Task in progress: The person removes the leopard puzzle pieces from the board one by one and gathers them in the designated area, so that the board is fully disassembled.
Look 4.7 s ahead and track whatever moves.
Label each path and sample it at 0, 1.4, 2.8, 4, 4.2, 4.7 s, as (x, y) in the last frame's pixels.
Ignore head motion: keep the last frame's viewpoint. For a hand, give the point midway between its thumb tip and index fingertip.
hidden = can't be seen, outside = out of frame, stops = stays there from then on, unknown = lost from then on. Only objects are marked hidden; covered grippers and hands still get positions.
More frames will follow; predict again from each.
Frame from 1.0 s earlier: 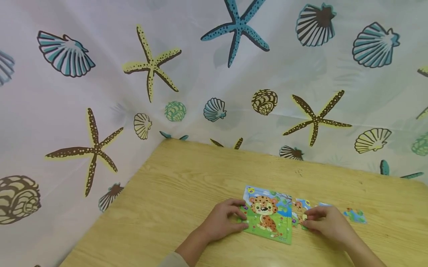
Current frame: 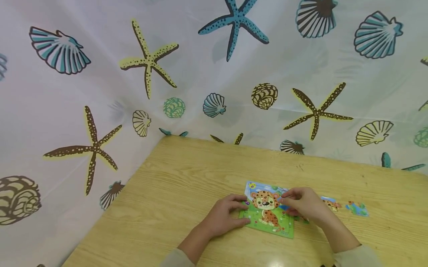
leopard face puzzle piece: (265, 205) (266, 203) (268, 206) (301, 204) (311, 206) (327, 208)
right hand: (262, 192) (252, 188) (255, 190) (283, 194) (290, 196) (305, 199)

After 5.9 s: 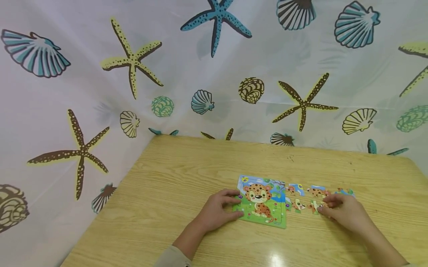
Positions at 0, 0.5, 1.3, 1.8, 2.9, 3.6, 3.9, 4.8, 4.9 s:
blue and green pond puzzle piece: (276, 200) (276, 200) (276, 200) (276, 200) (273, 200) (273, 202) (273, 201) (284, 195) (286, 192)
right hand: (298, 198) (294, 192) (268, 185) (260, 192) (261, 192) (253, 199) (257, 195) (273, 183) (275, 182)

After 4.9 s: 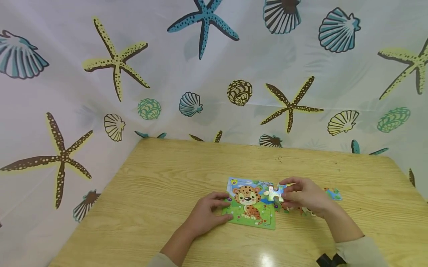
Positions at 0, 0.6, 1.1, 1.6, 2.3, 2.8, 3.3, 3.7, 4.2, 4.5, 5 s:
blue and green pond puzzle piece: (275, 194) (287, 192) (301, 192) (317, 191) (335, 198) (337, 206) stops
right hand: (263, 184) (275, 184) (286, 182) (300, 181) (315, 187) (317, 194) (318, 196) (319, 196) (310, 189) (304, 186) (294, 185)

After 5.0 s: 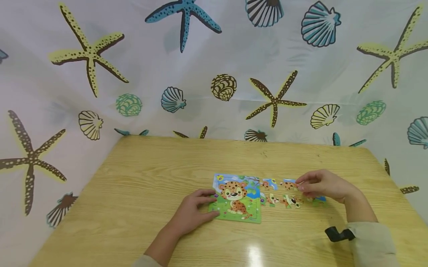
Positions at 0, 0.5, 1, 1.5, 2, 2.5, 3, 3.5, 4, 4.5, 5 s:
right hand: (278, 179) (265, 180) (250, 182) (233, 185) (218, 189) (209, 192) (208, 192) (208, 191) (208, 191) (209, 189) (215, 192)

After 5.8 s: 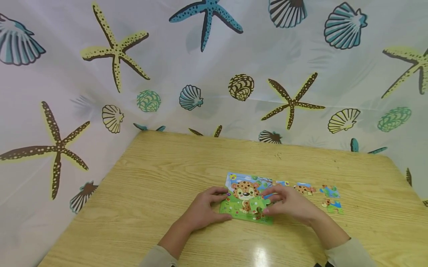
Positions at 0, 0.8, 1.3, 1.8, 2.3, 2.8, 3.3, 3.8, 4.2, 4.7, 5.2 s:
green grass corner puzzle piece: (258, 207) (283, 214) (286, 218) (283, 217) stops
right hand: (247, 195) (267, 204) (268, 210) (265, 211) (266, 212) (265, 203) (253, 202) (239, 198) stops

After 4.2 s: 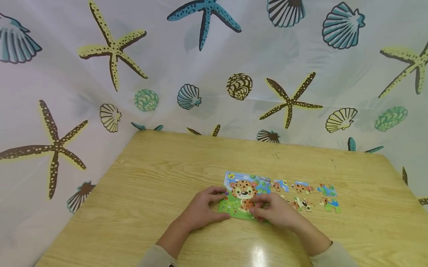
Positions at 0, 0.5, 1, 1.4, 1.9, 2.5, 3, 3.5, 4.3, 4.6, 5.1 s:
leopard body puzzle piece: (246, 207) (246, 207) (247, 207) (247, 206) (249, 206) (262, 209) (277, 211) (290, 213) (308, 220) stops
right hand: (234, 198) (235, 198) (236, 196) (237, 196) (240, 196) (253, 199) (267, 201) (278, 203) (293, 208) (290, 209) (289, 210)

